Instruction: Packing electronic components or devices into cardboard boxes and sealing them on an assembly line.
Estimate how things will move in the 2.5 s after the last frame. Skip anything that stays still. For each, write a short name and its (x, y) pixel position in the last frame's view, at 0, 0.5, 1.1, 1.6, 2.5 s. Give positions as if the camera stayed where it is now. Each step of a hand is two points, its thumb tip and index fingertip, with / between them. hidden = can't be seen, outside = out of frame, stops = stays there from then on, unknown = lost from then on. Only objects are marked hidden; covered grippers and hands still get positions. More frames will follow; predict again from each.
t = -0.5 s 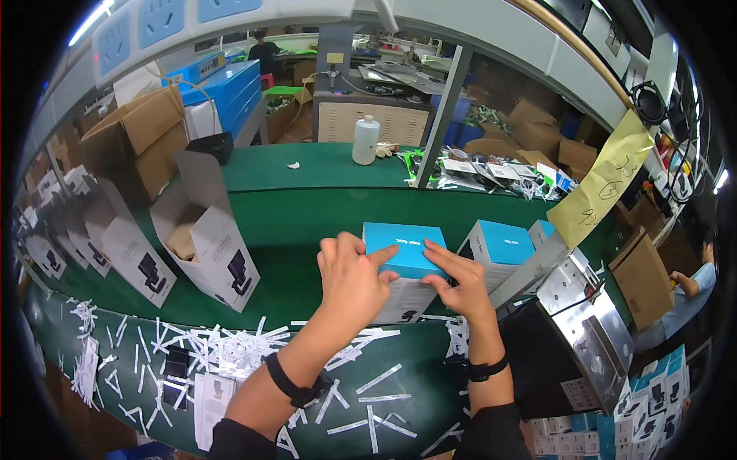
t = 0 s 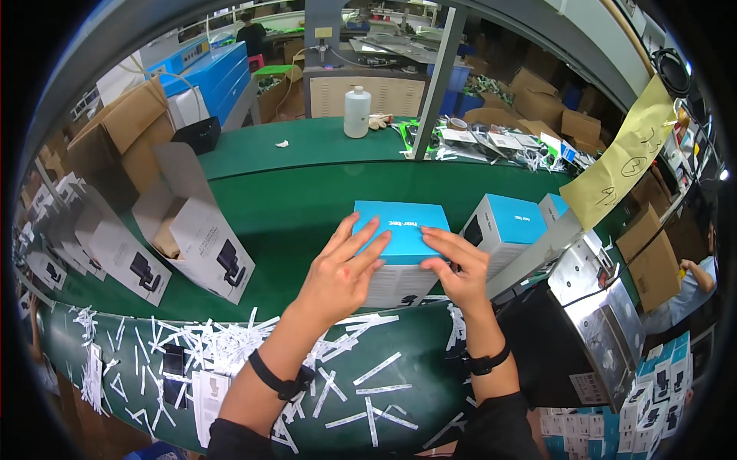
white box with closed blue lid: (400, 252) (413, 245) (421, 246) stops
open white box with cardboard insert: (197, 236) (197, 236) (214, 237) (210, 248) (219, 239)
left hand: (375, 263)/(387, 236) (396, 261)/(396, 234) outside outside (206, 398)/(201, 390)
right hand: (418, 264)/(424, 238) (434, 252)/(435, 240) (236, 250)/(238, 228) (235, 243)/(226, 232) (248, 238)/(259, 209)

